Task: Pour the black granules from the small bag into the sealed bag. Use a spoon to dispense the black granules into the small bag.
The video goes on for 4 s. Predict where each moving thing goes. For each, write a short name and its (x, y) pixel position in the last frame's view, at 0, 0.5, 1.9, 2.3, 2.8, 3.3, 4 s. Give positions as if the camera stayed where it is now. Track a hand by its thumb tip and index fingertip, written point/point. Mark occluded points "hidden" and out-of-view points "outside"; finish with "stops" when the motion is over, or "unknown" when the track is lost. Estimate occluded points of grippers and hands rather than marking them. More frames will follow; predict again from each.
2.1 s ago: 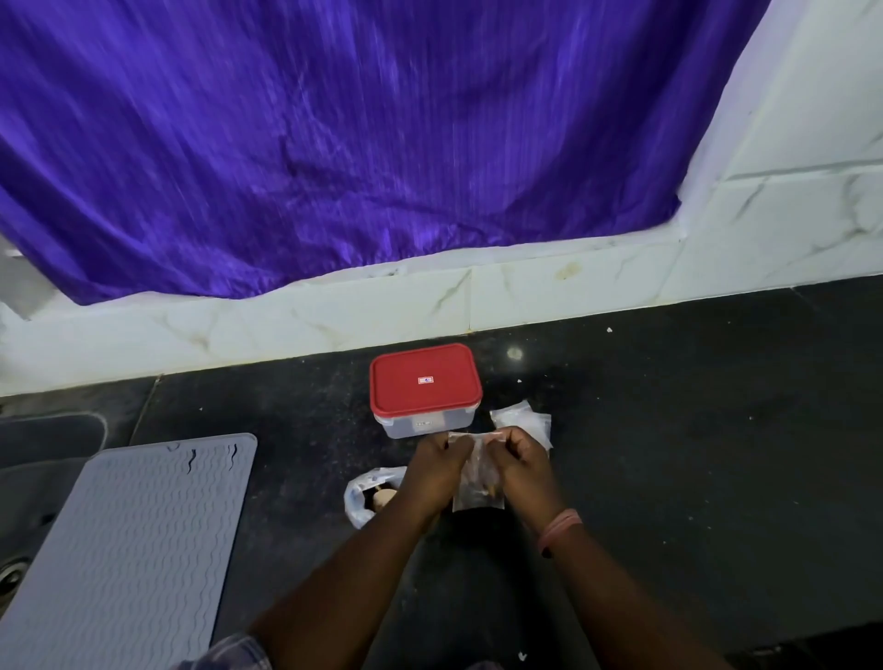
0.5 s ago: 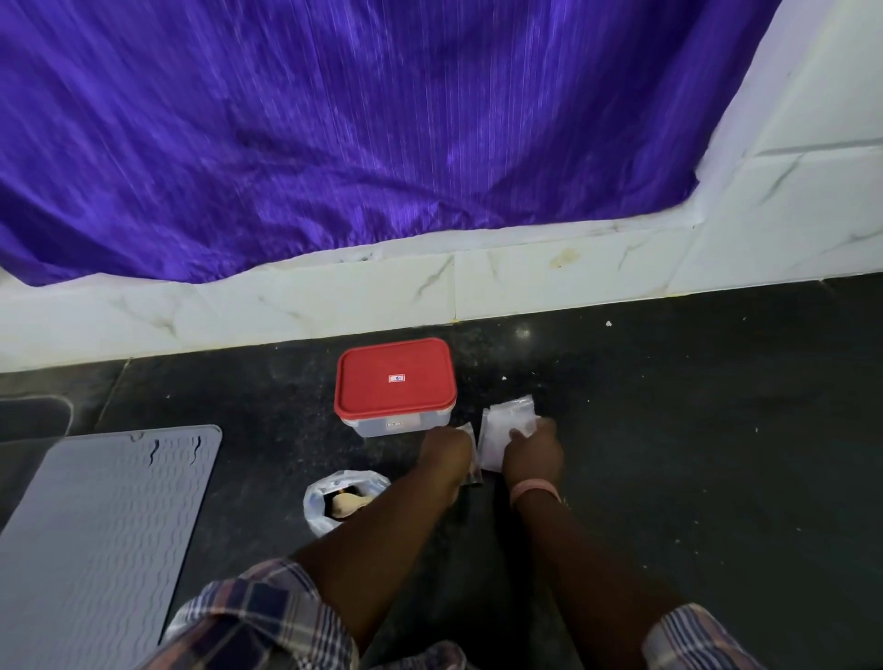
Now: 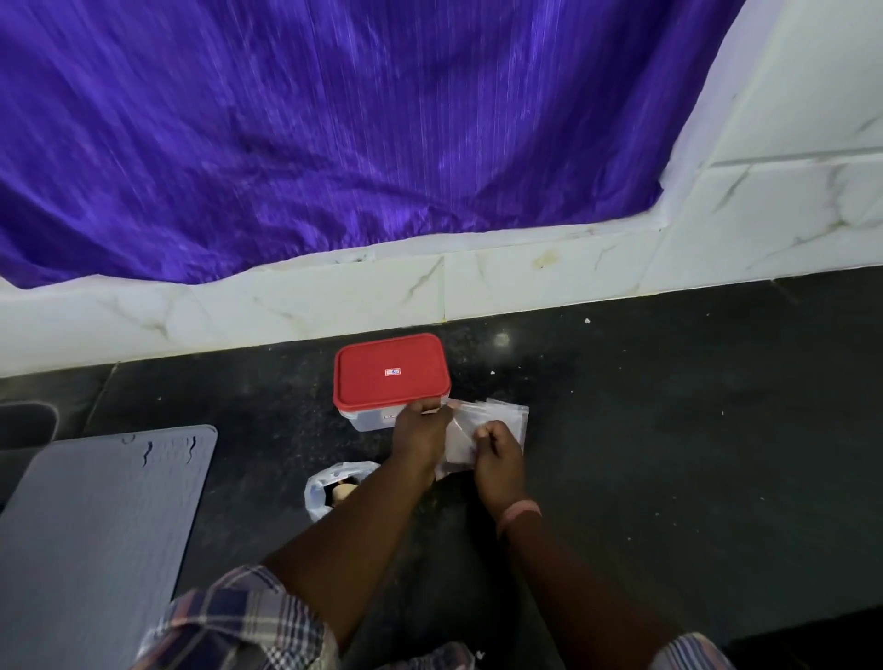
small clear zip bag: (464, 432) (396, 452) (313, 479) (288, 454) (297, 476) (302, 477) (319, 464)
small wooden spoon: (346, 492) hidden hidden (363, 490) (346, 501) (358, 487) (367, 492)
left hand: (452, 404)/(447, 405) (384, 438)/(388, 440) (280, 459)/(289, 470) (259, 452)/(267, 454) (283, 488)/(287, 490) (295, 492)/(301, 491) (318, 481)/(318, 477)
right hand: (482, 433)/(474, 445) (423, 430)/(434, 429) (323, 469)/(325, 466) (387, 475)/(399, 467) (351, 500)/(354, 508) (371, 493)/(373, 510) (375, 491)/(370, 496)

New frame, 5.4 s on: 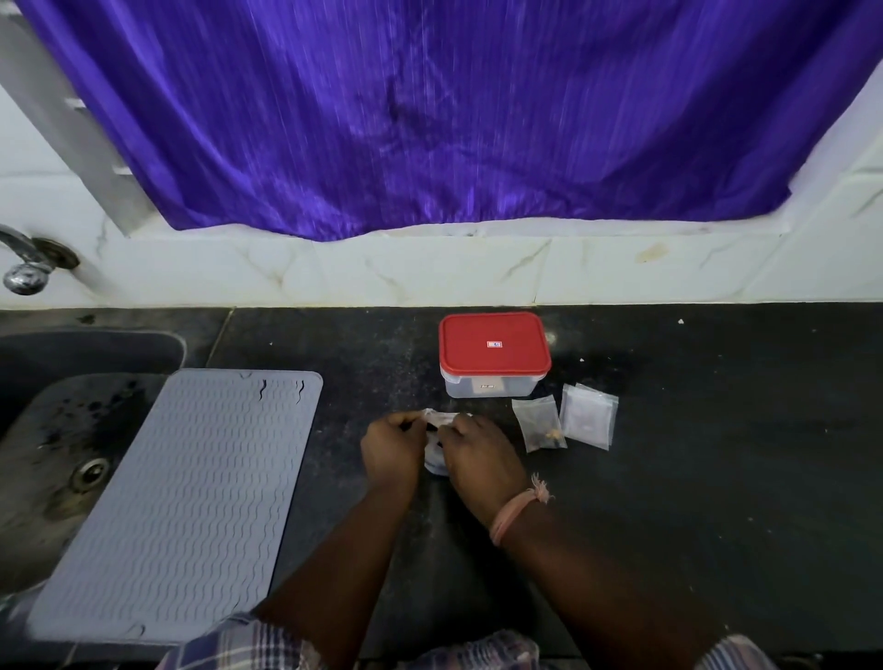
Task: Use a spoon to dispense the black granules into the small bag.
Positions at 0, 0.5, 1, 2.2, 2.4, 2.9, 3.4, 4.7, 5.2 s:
small clear zip bag: (432, 438) (418, 432) (414, 430) (415, 437) (419, 437) (422, 434) (417, 440) (432, 446) (436, 442)
small wooden spoon: (436, 430) (471, 413) (467, 438) (478, 440) (463, 434) (449, 431) (425, 422) (480, 453) (490, 454)
white plastic bag of black granules: (443, 448) (443, 448) (443, 448) (443, 448) (443, 448) (443, 448) (443, 448) (485, 435) (498, 436)
left hand: (418, 424)/(424, 419) (401, 424)/(407, 419) (408, 431)/(407, 436) (408, 430)/(411, 430) (418, 432)/(419, 431) (426, 429)/(430, 425) (404, 435)/(416, 421) (452, 425)/(444, 439) (454, 444)/(449, 439)
right hand: (447, 458)/(445, 451) (491, 418)/(486, 412) (481, 445)/(479, 457) (506, 446)/(497, 441) (489, 435)/(480, 435) (463, 432)/(458, 443) (441, 451)/(430, 437) (496, 455)/(486, 456) (510, 457)/(502, 458)

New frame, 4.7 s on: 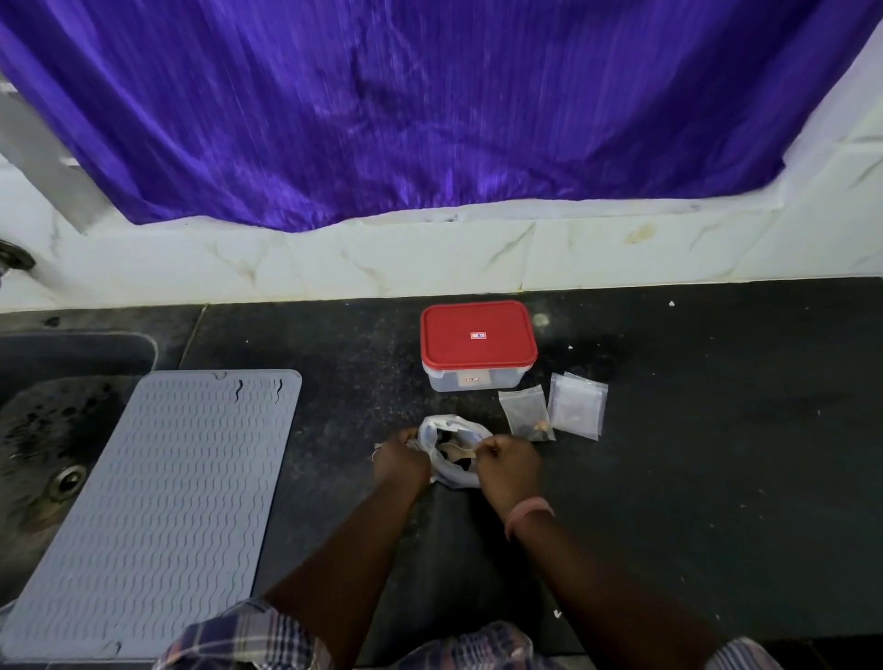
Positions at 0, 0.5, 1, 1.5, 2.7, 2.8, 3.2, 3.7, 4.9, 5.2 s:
small clear zip bag: (415, 445) (419, 440) (416, 434) (422, 435) (405, 441) (406, 438) (394, 421) (428, 381) (418, 319) (433, 306)
small wooden spoon: (464, 452) (476, 452) (490, 437) (454, 431) (493, 443) (480, 448) (442, 428) (450, 429) stops
white plastic bag of black granules: (454, 450) (465, 450) (447, 433) stops
left hand: (435, 423)/(428, 436) (438, 442)/(433, 436) (401, 428)/(405, 420) (415, 427)/(420, 421) (391, 435)/(398, 427) (391, 433)/(396, 425) (390, 406)/(398, 408) (424, 361)/(421, 350) (416, 287)/(424, 296) (408, 272)/(414, 278)
right hand: (481, 452)/(471, 453) (496, 453)/(488, 455) (514, 440)/(505, 442) (480, 425)/(470, 427) (514, 445)/(507, 448) (496, 446)/(490, 452) (455, 423)/(455, 420) (438, 358)/(430, 354) (447, 287)/(442, 293) (464, 272)/(457, 276)

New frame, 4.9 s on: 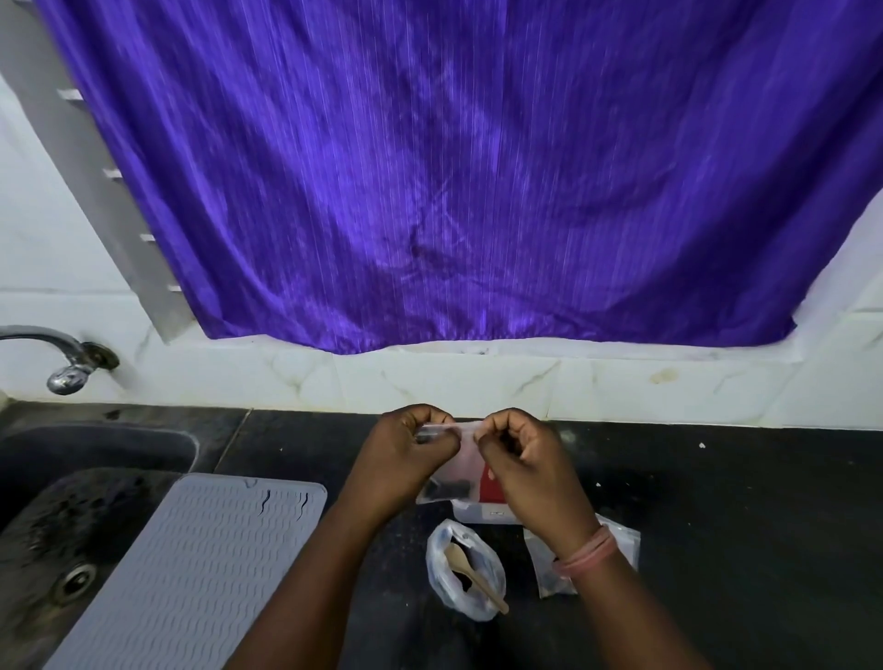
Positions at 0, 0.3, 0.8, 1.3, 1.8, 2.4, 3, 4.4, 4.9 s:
small clear zip bag: (453, 463) (467, 452) (475, 452) (478, 458) (484, 439) (484, 430) (556, 546) (561, 559) (564, 570)
left hand: (453, 433)/(460, 442) (447, 419)/(452, 424) (461, 418)/(466, 438) (455, 433)/(461, 436) (477, 458)/(476, 457) (472, 453)/(478, 452) (543, 577)/(547, 573) (576, 592)/(579, 584) (630, 582)/(630, 567)
right hand: (481, 435)/(477, 440) (496, 422)/(491, 425) (482, 426)/(483, 438) (474, 431)/(471, 437) (493, 405)/(490, 404) (496, 458)/(502, 446) (572, 594)/(578, 565) (611, 589)/(604, 575) (631, 576)/(623, 574)

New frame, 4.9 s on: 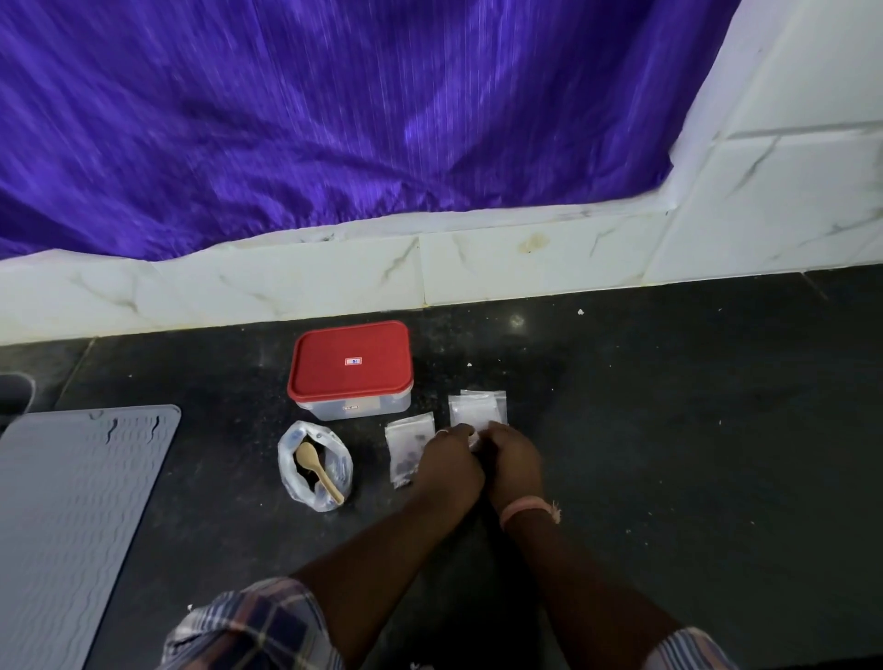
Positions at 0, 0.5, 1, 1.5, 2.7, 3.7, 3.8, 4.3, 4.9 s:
small clear zip bag: (475, 419) (446, 423) (338, 390) (210, 452) (211, 454) (211, 541) (211, 551) stops
white plastic bag of black granules: (315, 466) (315, 466) (315, 466) (315, 466) (315, 466) (298, 468) (299, 469) (298, 475) (300, 488)
left hand: (471, 453)/(477, 439) (436, 415)/(437, 426) (337, 399)/(344, 401) (243, 406)/(263, 428) (207, 437)/(221, 438) (272, 457)/(280, 477) (280, 452)/(283, 472) (280, 451)/(283, 473) (309, 489)/(302, 495)
right hand: (478, 446)/(473, 446) (479, 448)/(457, 433) (342, 391)/(331, 387) (237, 434)/(240, 426) (315, 442)/(313, 451) (315, 475)/(317, 492) (307, 474)/(312, 489) (319, 469)/(324, 481) (331, 480)/(327, 486)

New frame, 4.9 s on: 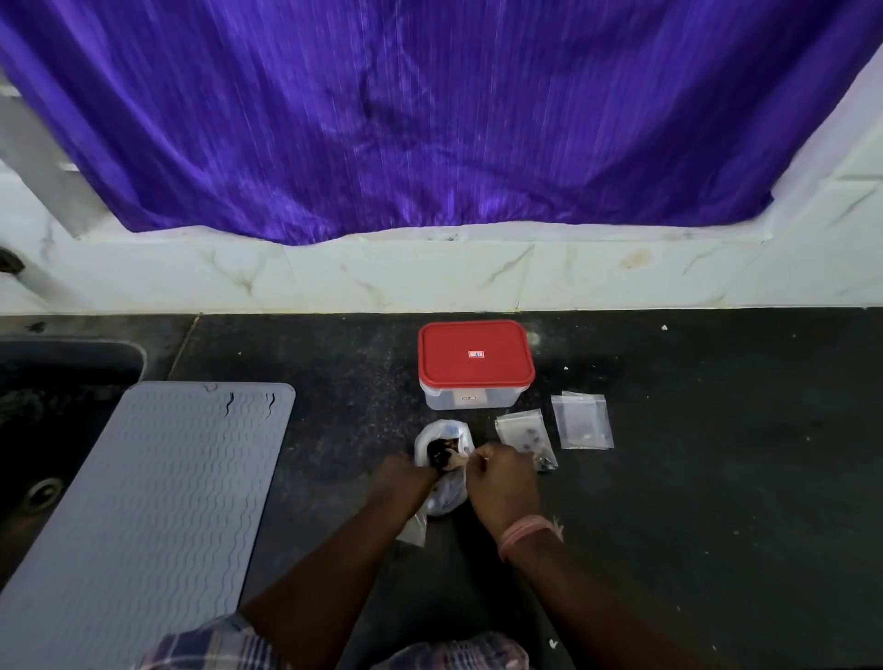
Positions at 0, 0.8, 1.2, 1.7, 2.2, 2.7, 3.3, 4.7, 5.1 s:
small clear zip bag: (413, 526) (413, 526) (400, 476) (397, 448) (407, 457) (405, 468) (396, 465) (444, 482) (442, 479)
small wooden spoon: (459, 460) (468, 462) (470, 454) (449, 443) (442, 458) (415, 462) (444, 442) (464, 448) (477, 452)
white plastic bag of black granules: (444, 467) (453, 463) (446, 463) (446, 463) (446, 463) (446, 463) (446, 463) (461, 445) (467, 449)
left hand: (442, 470)/(429, 477) (454, 448)/(443, 465) (381, 463)/(382, 465) (386, 438)/(387, 453) (397, 458)/(403, 477) (403, 463)/(410, 487) (387, 461)/(393, 469) (438, 469)/(449, 456) (438, 470)/(447, 463)
right hand: (474, 462)/(468, 467) (494, 477)/(480, 473) (501, 470)/(488, 466) (484, 455)/(468, 453) (469, 460)/(456, 462) (430, 508)/(424, 495) (459, 452)/(454, 464) (477, 455)/(467, 459) (497, 463)/(480, 461)

